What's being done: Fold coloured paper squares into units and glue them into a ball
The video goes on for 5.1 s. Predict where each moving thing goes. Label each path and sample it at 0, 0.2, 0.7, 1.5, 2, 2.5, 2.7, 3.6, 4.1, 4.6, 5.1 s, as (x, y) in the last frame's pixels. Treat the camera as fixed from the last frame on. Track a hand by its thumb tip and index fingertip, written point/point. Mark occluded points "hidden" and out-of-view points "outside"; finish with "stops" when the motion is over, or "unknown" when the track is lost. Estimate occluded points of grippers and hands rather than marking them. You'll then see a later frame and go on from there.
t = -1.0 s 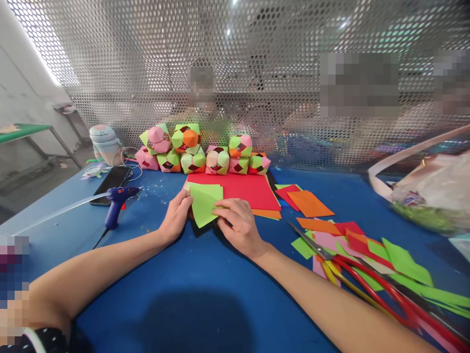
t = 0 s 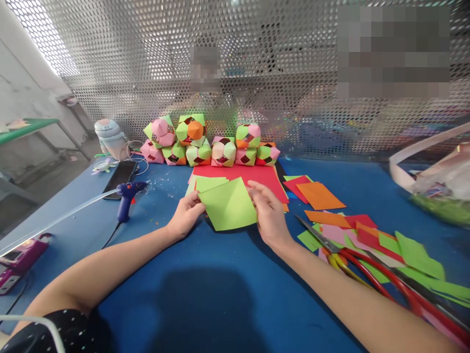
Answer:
light green paper square: (228, 205) (232, 209) (236, 234) (238, 236) (235, 244) stops
left hand: (208, 207)/(209, 204) (210, 210)/(210, 209) (225, 226)/(224, 212) (216, 223)/(225, 224) (219, 226)/(226, 236) (216, 224)/(218, 235) (219, 225)/(217, 235) (219, 228)/(215, 234) (219, 227)/(215, 233) (219, 227)/(215, 234) (211, 219)/(213, 225)
right hand: (251, 192)/(245, 184) (253, 187)/(238, 191) (243, 220)/(243, 217) (248, 230)/(246, 228) (250, 236)/(238, 237) (251, 238)/(242, 241) (248, 239)/(240, 240) (255, 242)/(254, 253) (256, 241)/(256, 254) (255, 241)/(257, 254) (257, 246)/(258, 258)

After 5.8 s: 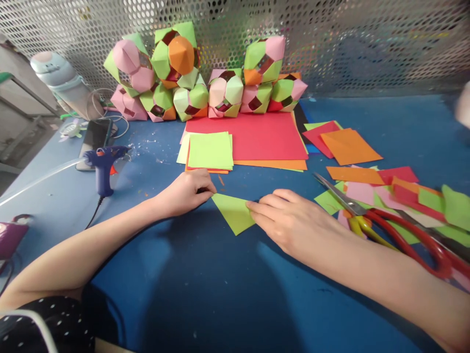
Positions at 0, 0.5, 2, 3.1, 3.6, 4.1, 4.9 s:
light green paper square: (234, 212) (237, 218) (242, 212) (239, 193) (241, 202) (234, 217) (231, 216)
right hand: (267, 218)/(262, 226) (253, 207)/(236, 202) (267, 213)/(255, 204) (257, 189)/(266, 151) (256, 195)/(250, 179) (254, 208)/(240, 209) (249, 215)/(240, 215)

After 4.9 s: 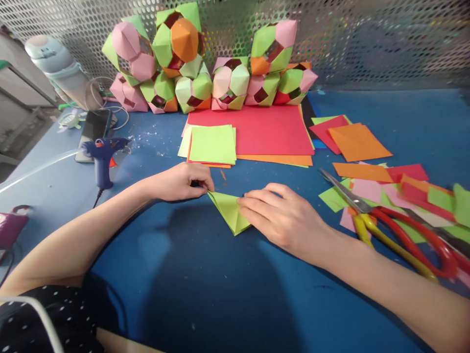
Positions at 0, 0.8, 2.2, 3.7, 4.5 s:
light green paper square: (231, 211) (230, 211) (230, 210) (235, 219) (243, 212)
left hand: (205, 191)/(214, 196) (203, 191)/(215, 197) (201, 188)/(213, 193) (223, 220)/(236, 203) (230, 222)/(223, 197)
right hand: (250, 211)/(240, 210) (248, 217)/(245, 222) (250, 231)/(250, 231) (250, 214)/(235, 199) (287, 219)/(267, 201)

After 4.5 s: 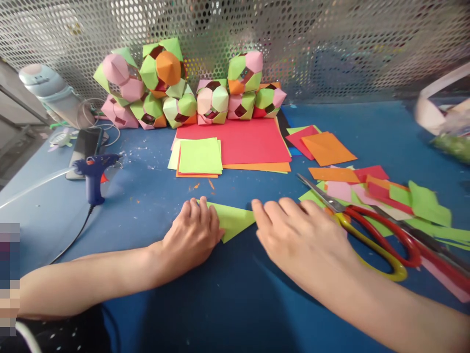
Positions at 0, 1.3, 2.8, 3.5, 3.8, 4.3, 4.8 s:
light green paper square: (232, 220) (233, 217) (221, 220) (219, 222) (226, 199) (225, 202) (227, 208)
left hand: (221, 231)/(213, 207) (214, 210)/(219, 212) (202, 205)/(214, 206) (196, 203)/(206, 208) (204, 185)/(200, 172) (218, 201)/(220, 186) (223, 213)/(230, 199)
right hand: (271, 224)/(254, 208) (247, 196)/(242, 172) (235, 209)/(223, 192) (238, 213)/(225, 205) (237, 204)/(237, 202) (232, 204)/(232, 195) (231, 207)/(233, 192)

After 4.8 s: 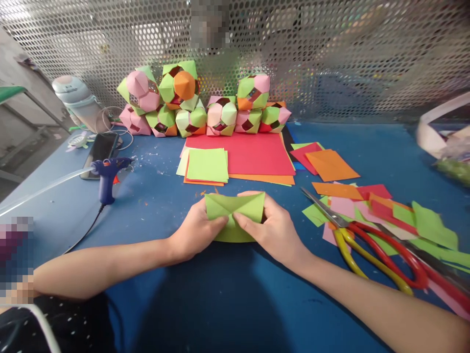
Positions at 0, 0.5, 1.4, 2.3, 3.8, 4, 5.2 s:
light green paper square: (234, 215) (233, 212) (235, 221) (238, 238) (232, 234) stops
left hand: (230, 219)/(237, 206) (225, 211)/(229, 195) (225, 207)/(233, 206) (235, 224)/(241, 233) (226, 219)/(225, 223) (224, 220)/(230, 222) (232, 222)/(230, 223)
right hand: (237, 213)/(240, 200) (242, 209)/(239, 201) (246, 207)/(244, 193) (243, 217)/(243, 227) (239, 217)/(234, 220) (241, 218)/(231, 223) (238, 218)/(231, 225)

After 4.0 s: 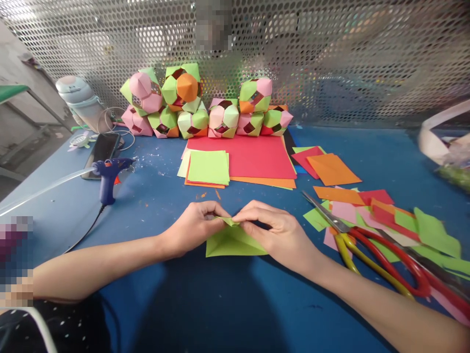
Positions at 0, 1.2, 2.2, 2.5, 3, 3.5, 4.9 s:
light green paper square: (234, 240) (231, 238) (232, 230) (232, 229) (231, 236) (231, 240) (237, 226)
left hand: (224, 223)/(230, 225) (233, 225)/(231, 226) (227, 213)/(236, 214) (225, 211)/(234, 214) (232, 223)/(238, 220) (229, 226)/(234, 228) (226, 214)/(216, 215)
right hand: (242, 222)/(232, 226) (239, 222)/(232, 228) (244, 216)/(235, 220) (244, 216)/(236, 221) (242, 223)/(232, 227) (242, 225)/(239, 232) (250, 214)/(245, 217)

